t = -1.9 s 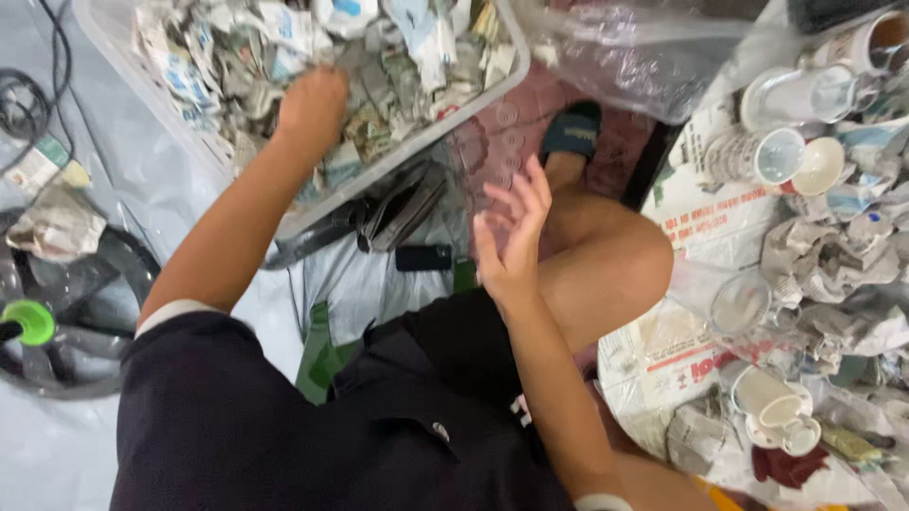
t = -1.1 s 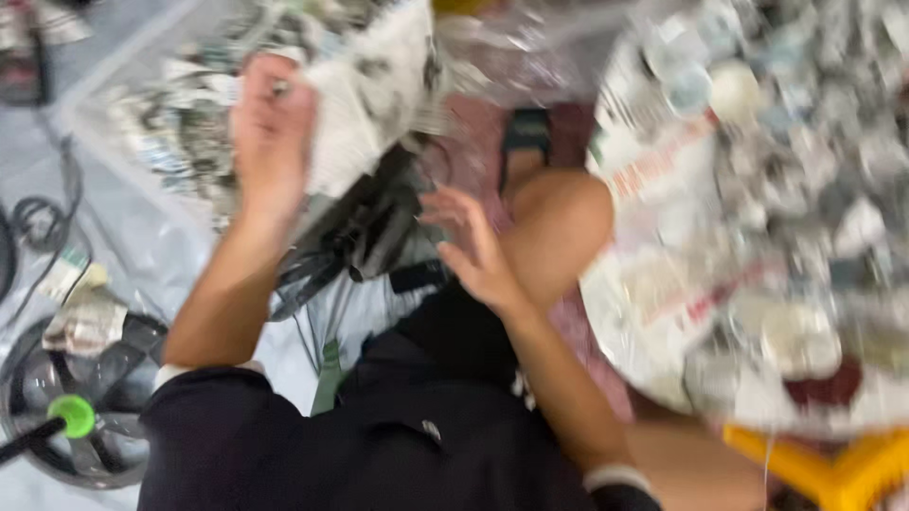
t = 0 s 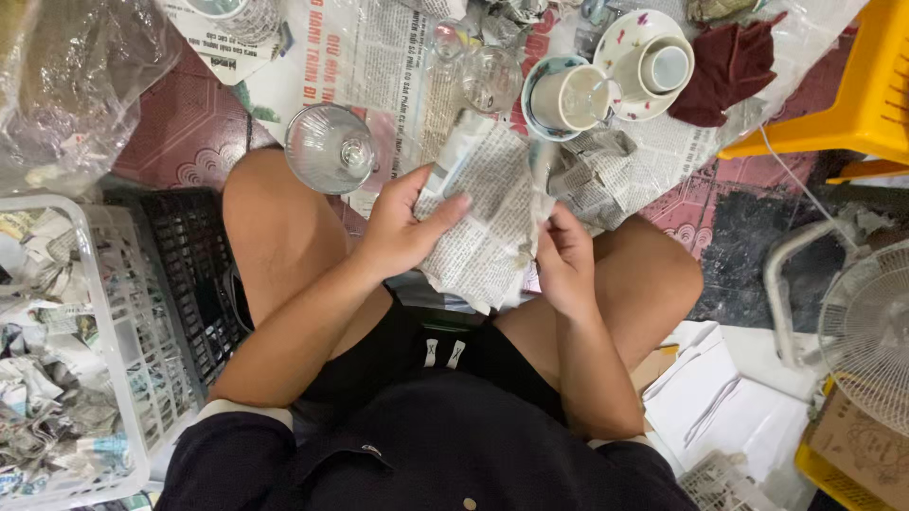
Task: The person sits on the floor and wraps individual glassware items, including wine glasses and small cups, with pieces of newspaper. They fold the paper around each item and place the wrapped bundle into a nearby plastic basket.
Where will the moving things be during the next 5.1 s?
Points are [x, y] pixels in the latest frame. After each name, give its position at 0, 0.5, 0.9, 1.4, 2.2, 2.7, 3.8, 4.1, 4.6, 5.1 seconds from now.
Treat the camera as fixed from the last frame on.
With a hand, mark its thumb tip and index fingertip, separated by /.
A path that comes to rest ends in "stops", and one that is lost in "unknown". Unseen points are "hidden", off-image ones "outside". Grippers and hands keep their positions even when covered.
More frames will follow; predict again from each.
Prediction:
newspaper sheet with pale blue panel: [486, 210] [488, 229] [497, 183] [286, 297] [292, 321] [258, 318] [273, 301] [275, 280] [355, 342] [312, 361]
small clear stemmed glass: hidden hidden hidden hidden hidden hidden [286, 219] [318, 281] [265, 299] [254, 309]
left hand: [466, 203]/[468, 186] [493, 292]/[497, 212] [414, 187]/[418, 190] [182, 334]/[162, 327] [342, 317]/[319, 269] [330, 323]/[324, 281] [334, 349]/[305, 292] [355, 361]/[330, 298] [321, 410]/[335, 402] [333, 447]/[314, 403]
right hand: [533, 226]/[525, 212] [515, 243]/[527, 243] [609, 221]/[614, 196] [419, 240]/[420, 227] [416, 231]/[417, 203] [164, 12]/outside [320, 185]/[304, 161] [349, 253]/[332, 236] [294, 278]/[270, 261] [298, 299]/[269, 285]

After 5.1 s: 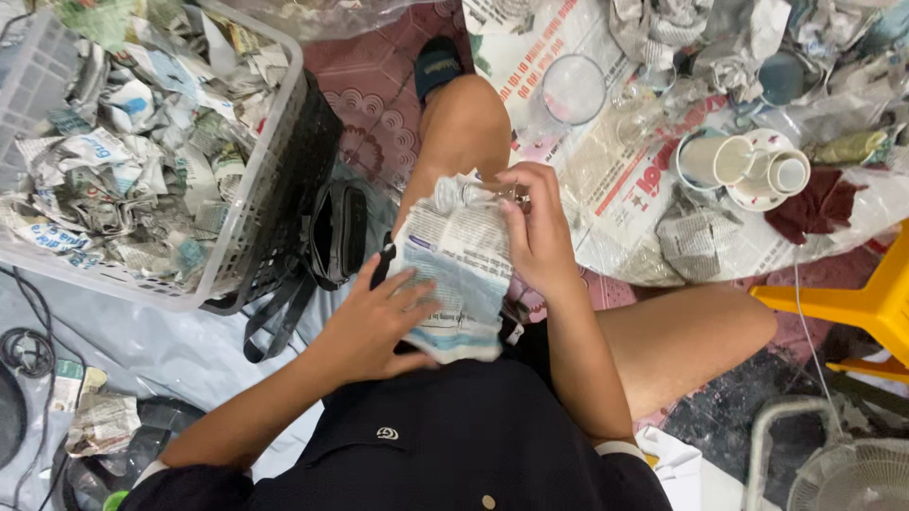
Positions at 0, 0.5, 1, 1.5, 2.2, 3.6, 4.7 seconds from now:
newspaper sheet with pale blue panel: [454, 273] [440, 277] [447, 254] [445, 261] [440, 263] [434, 295] [445, 270]
small clear stemmed glass: [476, 194] [497, 208] [470, 179] [468, 191] hidden hidden hidden
left hand: [428, 356]/[434, 308] [445, 263]/[471, 231] [434, 202]/[424, 154] [450, 198]/[448, 159] [439, 213]/[441, 191] [433, 256]/[445, 218] [427, 253]/[444, 228]
right hand: [512, 205]/[507, 181] [544, 209]/[537, 190] [504, 192]/[500, 171] [493, 196]/[520, 147] [481, 222]/[498, 180] [474, 263]/[482, 231] [475, 263]/[480, 231]

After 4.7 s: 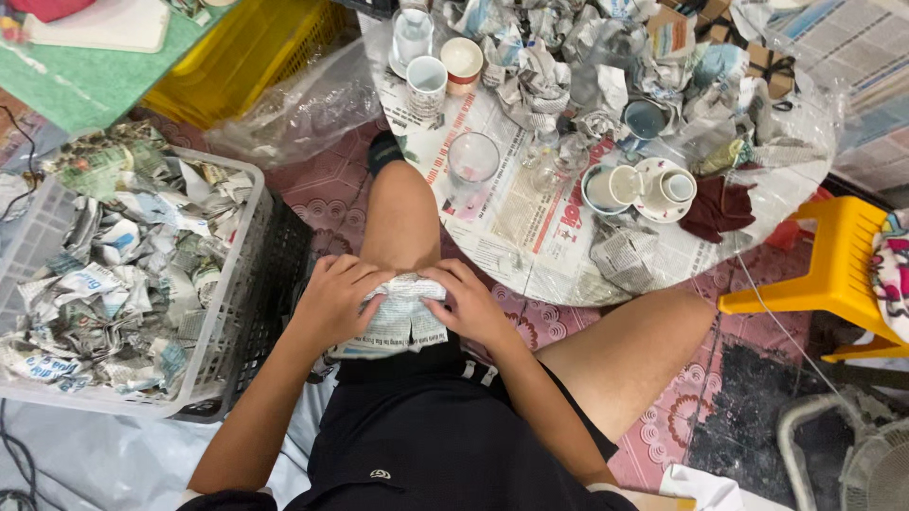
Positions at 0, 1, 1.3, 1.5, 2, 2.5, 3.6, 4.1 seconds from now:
newspaper sheet with pale blue panel: [398, 312] [398, 312] [397, 316] [398, 317] [388, 312] [395, 307] [392, 320] [422, 295]
left hand: [380, 300]/[390, 274] [383, 310]/[390, 285] [383, 304]/[386, 279] [387, 321]/[386, 296] [373, 314]/[371, 288] [370, 308]/[375, 292] [381, 344]/[373, 303] [412, 299]/[414, 280]
right hand: [425, 303]/[422, 272] [428, 307]/[421, 278] [425, 304]/[422, 279] [430, 307]/[428, 290] [418, 316]/[417, 287] [422, 313]/[417, 296] [436, 319]/[435, 311] [451, 291]/[450, 287]

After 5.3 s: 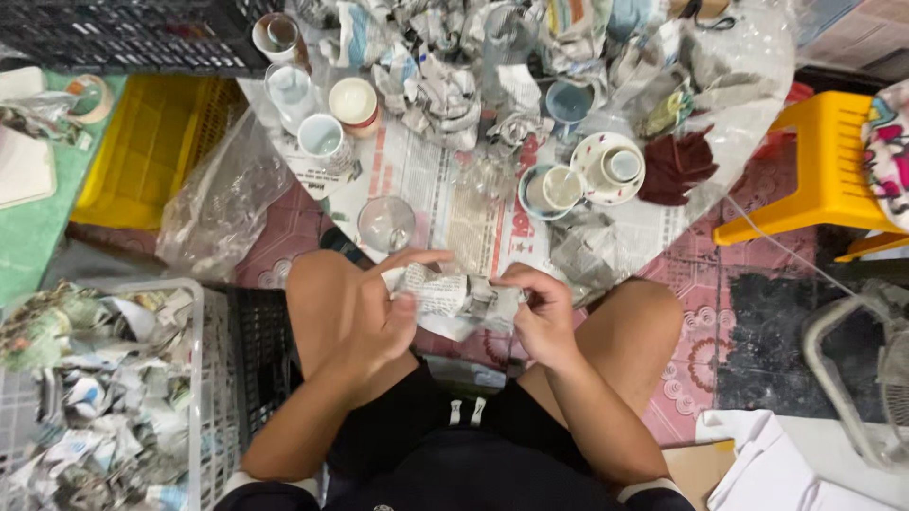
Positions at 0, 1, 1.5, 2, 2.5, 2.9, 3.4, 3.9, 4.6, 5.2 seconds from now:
newspaper sheet with pale blue panel: [452, 297] [436, 22] hidden hidden hidden hidden hidden hidden hidden hidden
newspaper sheet with blue headline: hidden hidden hidden hidden hidden hidden hidden hidden [144, 391] [122, 462]
left hand: [411, 289]/[439, 266] [460, 70]/[458, 43] [428, 98]/[435, 79] outside [304, 484]/[278, 487] [252, 436]/[242, 417] [158, 423]/[147, 432] [184, 395]/[170, 392] [167, 393]/[147, 388] [80, 471]/[73, 455]
right hand: [503, 300]/[495, 285] [497, 226]/[516, 191] [534, 207]/[538, 187] [628, 425]/[665, 424] outside outside [310, 479]/[293, 482] [294, 470]/[266, 457] [299, 460]/[264, 444] [295, 452]/[268, 434]

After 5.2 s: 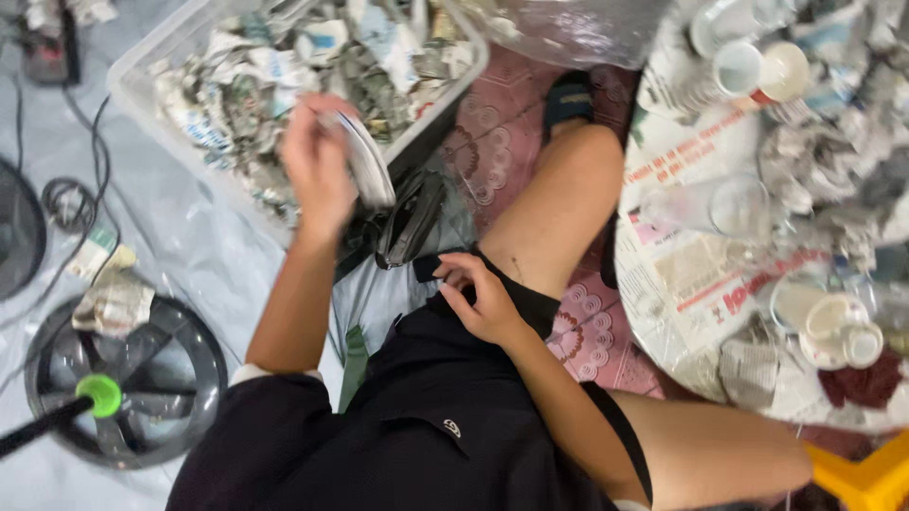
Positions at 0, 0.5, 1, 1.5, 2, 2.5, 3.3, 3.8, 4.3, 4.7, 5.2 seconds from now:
newspaper sheet with blue headline: [364, 159] [601, 342] [634, 328] [652, 330] [659, 313] [671, 332] [673, 336] [662, 334] [658, 309] [698, 366] [670, 342]
left hand: [334, 128]/[345, 111] [634, 330]/[624, 308] [631, 325]/[651, 301] [638, 325]/[639, 313] [646, 308]/[645, 301] [648, 341]/[659, 330] [639, 351]/[649, 348] [635, 349]/[638, 344] [629, 286]/[628, 284] [650, 345]/[655, 337] [654, 352]/[655, 339]
right hand: [444, 290]/[444, 257] [590, 348]/[597, 333] [638, 350]/[640, 349] [641, 348]/[647, 350] [655, 345]/[654, 343] [653, 335]/[668, 340] [639, 341]/[648, 335] [639, 335]/[652, 316] [645, 345]/[648, 336] [666, 379]/[673, 362] [624, 379]/[695, 402]

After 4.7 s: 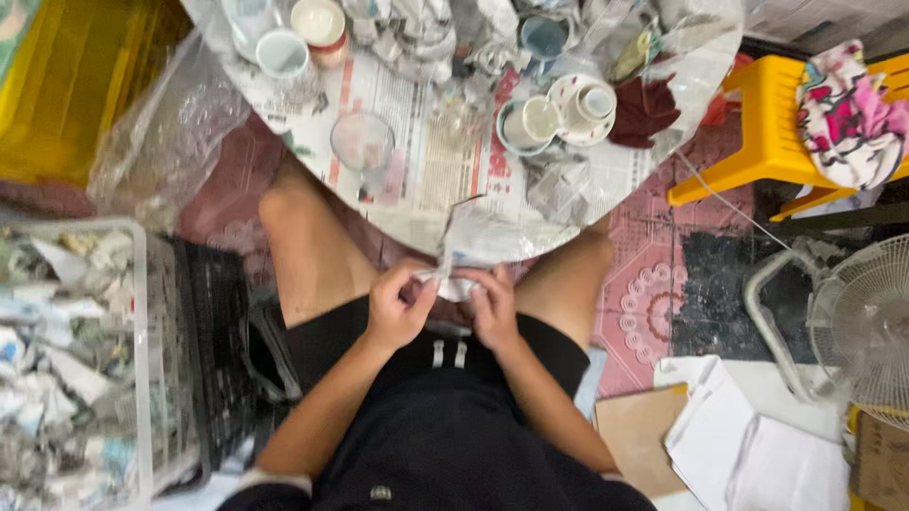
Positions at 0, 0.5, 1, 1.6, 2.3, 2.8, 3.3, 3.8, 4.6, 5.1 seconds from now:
newspaper sheet with blue headline: [472, 248] [426, 260] [413, 295] [431, 272] [309, 317] [289, 309] [294, 297] [291, 295] [318, 307] [315, 266]
red cup with white interior: [320, 27] [320, 27] [320, 27] [320, 27] [320, 27] [320, 27] [320, 27] [324, 24] [298, 87] [300, 272]
left hand: [426, 274]/[422, 265] [422, 279]/[418, 268] [438, 304]/[435, 294] [401, 281]/[397, 264] [268, 316]/[232, 298] [345, 296]/[322, 247] [343, 257]/[315, 209] [340, 263]/[322, 217] [359, 271]/[370, 256] [369, 328]/[372, 306]
right hand: [465, 280]/[454, 265] [432, 316]/[471, 284] [443, 312]/[445, 281] [469, 263]/[470, 243] [382, 259]/[382, 247] [412, 157]/[412, 141] [323, 29]/[310, 12] [326, 53]/[327, 44] [322, 121]/[313, 105] [326, 279]/[322, 282]

